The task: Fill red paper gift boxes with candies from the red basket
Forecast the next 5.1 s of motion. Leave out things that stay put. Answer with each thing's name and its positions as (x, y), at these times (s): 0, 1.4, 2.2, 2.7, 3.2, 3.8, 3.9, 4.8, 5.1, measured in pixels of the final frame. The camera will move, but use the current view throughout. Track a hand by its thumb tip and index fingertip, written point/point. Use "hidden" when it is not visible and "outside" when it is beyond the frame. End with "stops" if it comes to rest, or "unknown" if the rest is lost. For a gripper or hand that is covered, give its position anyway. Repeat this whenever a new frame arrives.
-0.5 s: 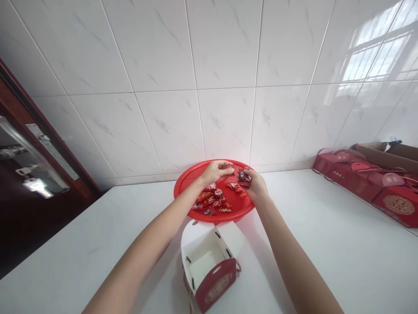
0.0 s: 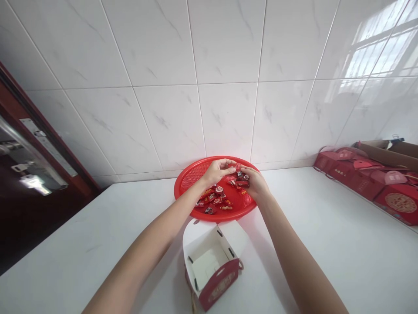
left hand: (239, 171)/(236, 165) (231, 164)/(232, 161) (234, 160)/(233, 167) (237, 165)/(235, 167) (236, 169)/(233, 167) (238, 169)/(234, 170) (237, 168)/(233, 168) (241, 181)/(236, 175) (239, 181)/(234, 174)
right hand: (238, 169)/(240, 167) (229, 171)/(234, 172) (231, 169)/(238, 172) (229, 172)/(236, 176) (230, 177)/(235, 177) (228, 176)/(235, 178) (229, 174)/(236, 178) (238, 170)/(240, 169) (240, 175)/(243, 169)

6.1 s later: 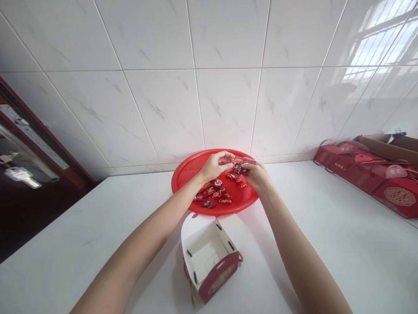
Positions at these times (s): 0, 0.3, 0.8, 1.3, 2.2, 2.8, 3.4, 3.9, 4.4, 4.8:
left hand: (236, 165)/(234, 159) (239, 168)/(237, 163) (240, 171)/(238, 161) (230, 172)/(231, 171) (219, 203)/(231, 202) (232, 185)/(233, 184) (233, 170)/(227, 172) (235, 167)/(223, 173) (227, 159)/(225, 166) (200, 195)/(197, 195)
right hand: (239, 166)/(244, 159) (241, 164)/(246, 154) (232, 165)/(235, 159) (235, 164)/(240, 159) (235, 164)/(238, 160) (238, 162)/(243, 158) (236, 164)/(240, 160) (233, 165)/(236, 161) (232, 167)/(232, 162) (232, 168)/(233, 162)

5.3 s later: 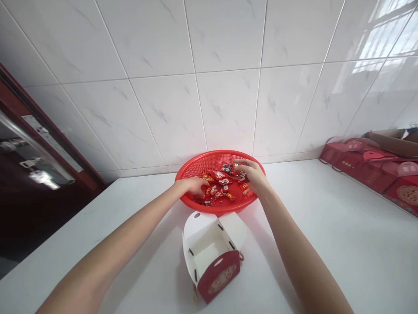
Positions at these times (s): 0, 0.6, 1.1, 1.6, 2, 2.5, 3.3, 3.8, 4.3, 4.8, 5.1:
bunch of red wrapped candies: (236, 172) (243, 167) (239, 169) (229, 179) (227, 181) (226, 182) (230, 177) stops
handful of red, black and white wrapped candies: (203, 188) (203, 188) (210, 170) (210, 171) (210, 176) (210, 178) (212, 169) (203, 168) (207, 176) (207, 179) (208, 182)
left hand: (203, 199)/(207, 193) (202, 203)/(204, 197) (213, 163)/(215, 165) (214, 174)/(213, 163) (218, 181)/(219, 173) (219, 182)/(218, 174) (220, 171)/(218, 167) (213, 170)/(210, 164) (208, 170)/(215, 165) (215, 174)/(217, 170) (211, 176)/(217, 173)
right hand: (235, 167)/(235, 162) (243, 161)/(245, 157) (237, 164)/(238, 160) (224, 175)/(222, 171) (218, 177)/(218, 175) (218, 174)/(218, 175) (223, 166)/(225, 163) (222, 167)/(226, 164) (218, 176)/(222, 169) stops

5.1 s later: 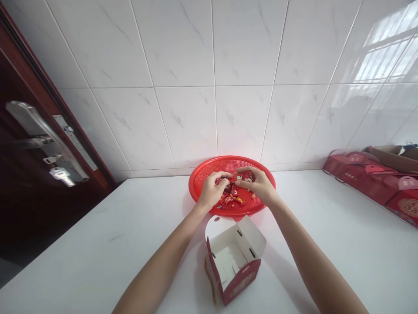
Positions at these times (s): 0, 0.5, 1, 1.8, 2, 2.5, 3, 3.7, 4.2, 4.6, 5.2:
bunch of red wrapped candies: (246, 180) (245, 178) (247, 183) (248, 182) (248, 182) (249, 181) (258, 182) (254, 173) (248, 174) (244, 177) (241, 174)
left hand: (227, 179)/(232, 176) (232, 177)/(234, 178) (231, 175)/(231, 180) (230, 177)/(230, 184) (232, 177)/(232, 183) (235, 178)/(235, 184) (234, 178)/(232, 184) (233, 177)/(231, 183) (234, 177)/(233, 183) (236, 178)/(234, 184) (232, 175)/(230, 183)
right hand: (234, 180)/(236, 173) (236, 182)/(234, 172) (232, 177)/(237, 180) (233, 178)/(238, 184) (234, 180)/(239, 184) (235, 178)/(237, 180) (245, 165)/(247, 172) (246, 167)/(251, 172) (242, 174)/(244, 176) (236, 179)/(238, 182) (242, 177)/(238, 171)

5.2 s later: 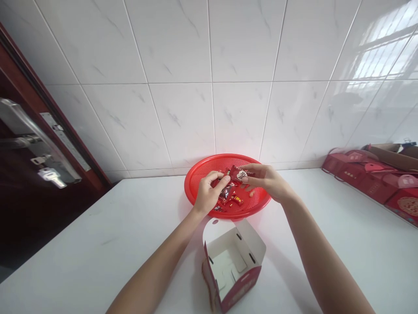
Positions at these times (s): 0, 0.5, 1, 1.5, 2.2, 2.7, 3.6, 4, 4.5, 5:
red plastic basket: (229, 186) (229, 186) (229, 186) (229, 186) (228, 186) (245, 184) (249, 189) stops
bunch of red wrapped candies: (240, 174) (240, 174) (241, 175) (241, 174) (242, 174) (248, 169) (237, 182) (237, 182) (238, 181) (236, 179)
handful of red, black and white wrapped candies: (225, 191) (225, 192) (225, 192) (227, 195) (228, 194) (232, 184) (222, 197) stops
left hand: (230, 176)/(229, 184) (233, 177)/(231, 185) (231, 173)/(228, 188) (237, 179)/(232, 189) (237, 179)/(234, 188) (241, 170)/(236, 179) (229, 186)/(227, 190) (229, 186)/(230, 185) (233, 183)/(233, 181) (231, 180)/(232, 173)
right hand: (240, 178)/(236, 171) (240, 174)/(239, 173) (240, 175)/(242, 174) (239, 174)/(241, 174) (241, 167)/(240, 176) (247, 175)/(246, 186) (234, 183)/(235, 184) (235, 183)/(235, 183) (234, 180)/(236, 181) (230, 177)/(231, 176)

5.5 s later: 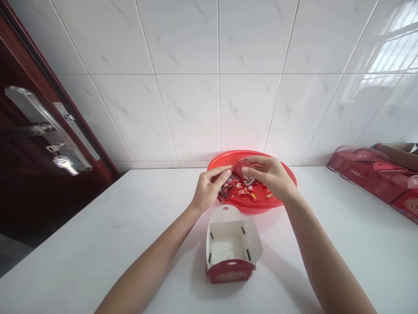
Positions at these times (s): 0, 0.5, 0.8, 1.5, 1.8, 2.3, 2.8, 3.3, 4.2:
bunch of red wrapped candies: (244, 172) (244, 171) (243, 171) (243, 171) (242, 171) (240, 170) (239, 171) (241, 179) (242, 181)
handful of red, black and white wrapped candies: (225, 188) (225, 188) (227, 190) (227, 190) (227, 190) (227, 191) (226, 191) (228, 192) (230, 194)

